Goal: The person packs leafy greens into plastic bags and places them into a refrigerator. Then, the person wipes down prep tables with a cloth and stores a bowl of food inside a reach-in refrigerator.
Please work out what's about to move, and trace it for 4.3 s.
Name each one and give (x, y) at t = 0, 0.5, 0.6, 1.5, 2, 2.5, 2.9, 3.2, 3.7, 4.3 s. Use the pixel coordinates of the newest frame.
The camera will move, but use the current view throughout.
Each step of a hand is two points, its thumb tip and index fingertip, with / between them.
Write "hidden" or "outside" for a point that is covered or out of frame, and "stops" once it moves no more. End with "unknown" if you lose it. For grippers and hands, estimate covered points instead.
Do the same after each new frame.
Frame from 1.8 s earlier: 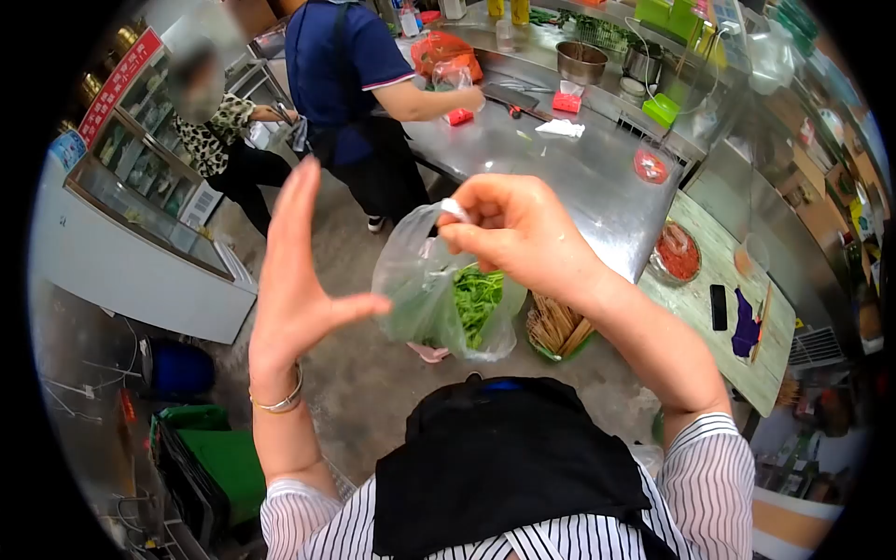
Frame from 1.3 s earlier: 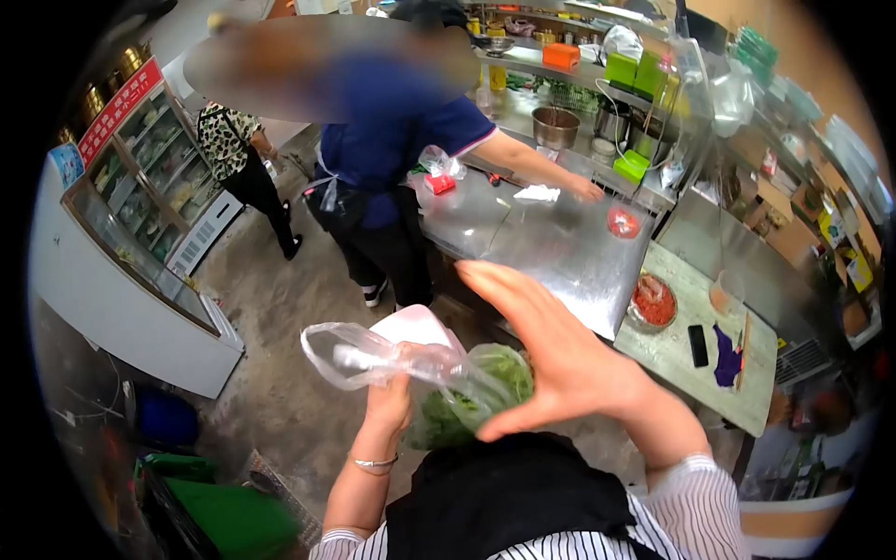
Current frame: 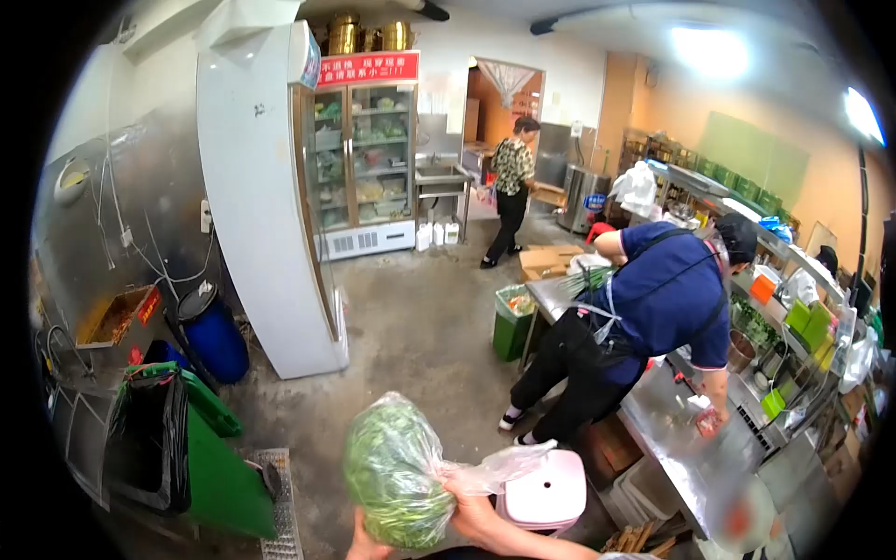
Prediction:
clear plastic bag of leafy greens: (399, 473) (398, 351) (403, 331) (396, 232) (378, 204) (351, 185) (349, 182) (330, 166) (337, 175) (366, 140)
glass refrigerator door with bronze frame: (381, 154) (381, 154) (381, 154) (381, 154) (381, 154) (381, 154) (381, 154) (381, 154) (375, 127) (462, 148)
left hand: (378, 504)/(389, 487) (382, 371)/(362, 351) (390, 349)/(367, 331) (387, 233)/(390, 241) (380, 206)/(377, 207) (343, 187)/(352, 195) (335, 175)/(341, 183) (325, 167)/(328, 174) (329, 176)/(332, 181) (361, 139)/(360, 142)
right hand: (446, 479)/(435, 468) (449, 358)/(448, 354) (444, 339)/(446, 334) (406, 226)/(406, 231) (382, 207)/(388, 207) (361, 186)/(358, 190) (347, 187)/(343, 193) (352, 170)/(353, 171) (355, 163)/(352, 168) (426, 183)/(420, 187)

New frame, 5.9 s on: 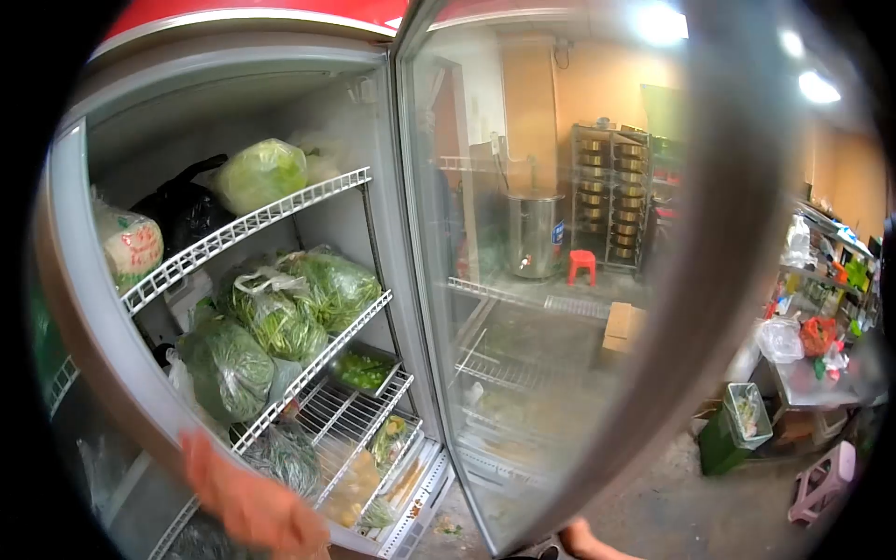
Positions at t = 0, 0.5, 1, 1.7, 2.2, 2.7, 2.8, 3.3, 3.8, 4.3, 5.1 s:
glass refrigerator door with bronze frame: (574, 287) (282, 301) (373, 405) stops
left hand: (299, 475)/(227, 428) (207, 435)/(181, 399) unknown
right hand: (549, 512)/(536, 511) (560, 551)/(562, 545) unknown

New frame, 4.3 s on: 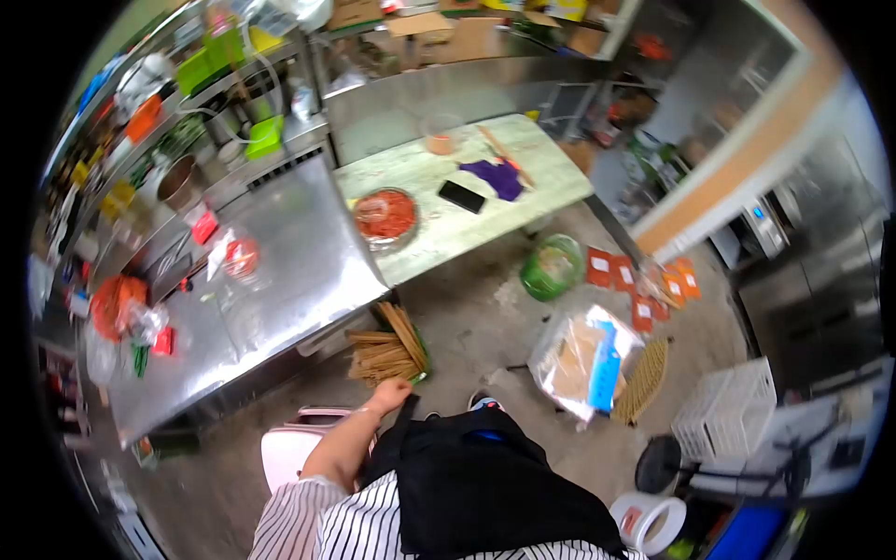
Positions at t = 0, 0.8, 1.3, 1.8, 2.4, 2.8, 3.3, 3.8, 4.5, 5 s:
dark round bowl: (384, 220) (384, 220) (384, 220) (384, 220) (404, 219) (418, 221) stops
plastic bag of red marinated meat: (384, 216) (384, 216) (384, 216) (384, 216) (401, 214) (412, 212) (407, 209) (401, 206) (408, 203) (403, 162)
left hand: (408, 390)/(407, 389) (388, 273)/(380, 281) (398, 257)/(398, 258) (394, 262)/(403, 269) (380, 258)/(390, 257) (392, 249)/(397, 251) (377, 247)/(384, 253) (378, 252)/(386, 255) (403, 248)/(408, 253) (396, 200)/(406, 198)
right hand: (539, 479)/(537, 480) (529, 233)/(526, 239) (436, 229)/(432, 239) (438, 211)/(431, 218) (406, 197)/(405, 204) (421, 187)/(422, 189) (400, 193)/(400, 197) (402, 195)/(400, 197) (439, 187)/(438, 185) (423, 155)/(417, 151)

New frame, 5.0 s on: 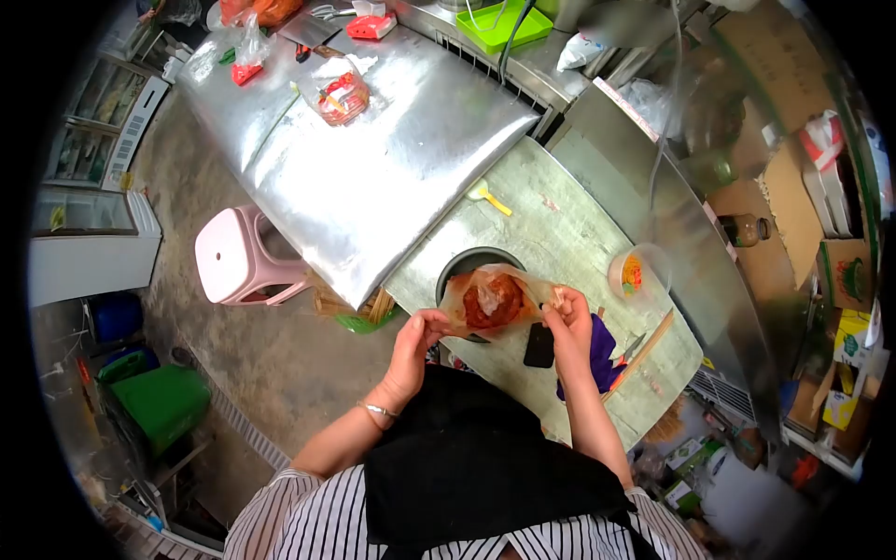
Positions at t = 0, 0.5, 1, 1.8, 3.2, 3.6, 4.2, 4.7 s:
purple cloth: (599, 357) (599, 357) (599, 357) (599, 357) (510, 385) (408, 389) (301, 363) (345, 371)
left hand: (418, 317)/(446, 318) (469, 322)/(466, 293) (469, 285)/(472, 274) (499, 307)/(497, 295) (484, 417)/(507, 370) (347, 410)/(358, 389) (293, 387)/(293, 362) (349, 383)/(347, 360)
right hand: (544, 307)/(554, 291) (521, 349)/(524, 316) (483, 315)/(493, 270) (491, 346)/(500, 324) (510, 398)/(511, 375) (416, 385)/(415, 368) (403, 404)/(401, 392) (492, 363)/(501, 351)

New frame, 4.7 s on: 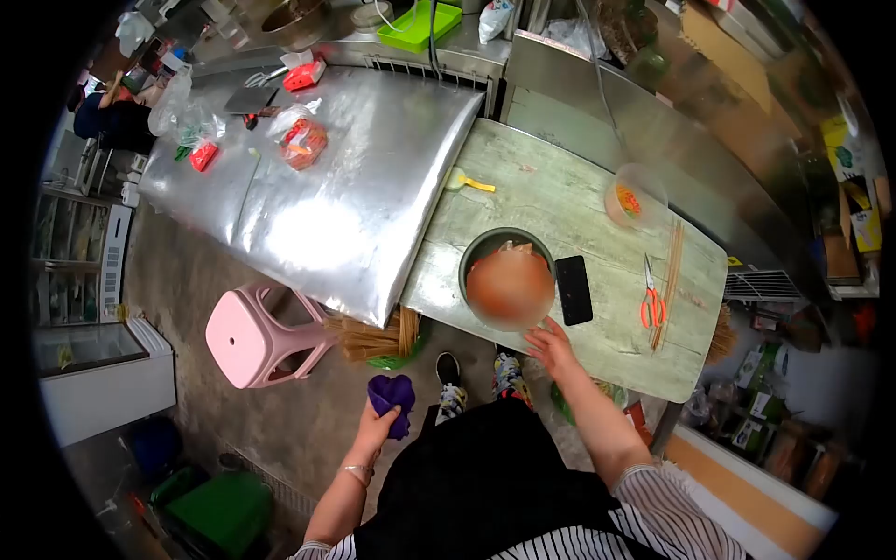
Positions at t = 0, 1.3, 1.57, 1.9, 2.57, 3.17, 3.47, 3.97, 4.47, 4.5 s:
purple cloth: (392, 400) (585, 355) (636, 312) (636, 312) (636, 312) (636, 312) (636, 312) (634, 315) (578, 375) (563, 390)
black smartphone: (573, 290) (573, 290) (573, 290) (577, 292) (520, 328) (424, 384) (415, 396) (403, 407) (348, 425) (341, 432)
left hand: (399, 407)/(390, 385) (470, 322)/(467, 310) (473, 390)/(476, 384) (471, 396)/(471, 384) unknown
right hand: (535, 333)/(539, 321) (599, 360)/(603, 332) (595, 317)/(602, 273) (590, 324)/(598, 282) unknown

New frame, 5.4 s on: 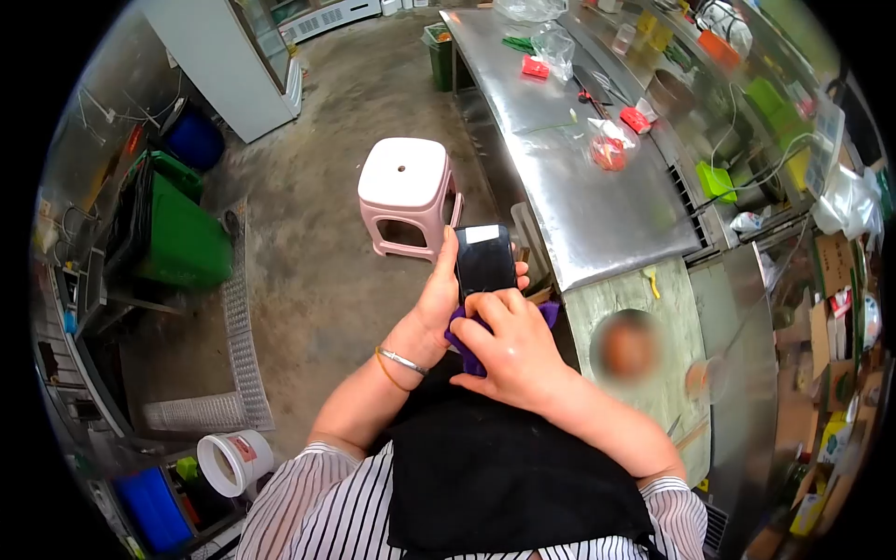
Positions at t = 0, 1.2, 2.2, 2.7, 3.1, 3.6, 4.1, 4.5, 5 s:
dark round bowl: (627, 346) (627, 346) (627, 346) (627, 346) (627, 346) (617, 343) (499, 376) (482, 373) (459, 368)
plastic bag of red marinated meat: (627, 346) (627, 346) (627, 346) (627, 346) (627, 346) (619, 350) (501, 382) (485, 379) (458, 370)
purple cloth: (483, 340) (632, 427) (588, 506) (643, 453) (643, 422) (656, 386) (684, 295) (618, 308) (598, 405)
black smartphone: (486, 269) (412, 284) (561, 246) (573, 221) (599, 232) stops
left hand: (445, 229)/(512, 249) (348, 238)/(427, 236) (550, 211)/(561, 222) (566, 194)/(576, 203) (604, 302)/(597, 295) (595, 325)/(600, 320) (478, 370)/(479, 360) (459, 378)/(458, 370) (432, 375)/(434, 362)
right hand: (468, 369)/(465, 333) (625, 361)/(623, 347) (599, 510)/(594, 501) (649, 457)/(651, 448) (626, 419)/(644, 418) (645, 386)/(661, 380) (677, 301)/(683, 292) (606, 310)/(614, 301) (586, 415)/(592, 402)

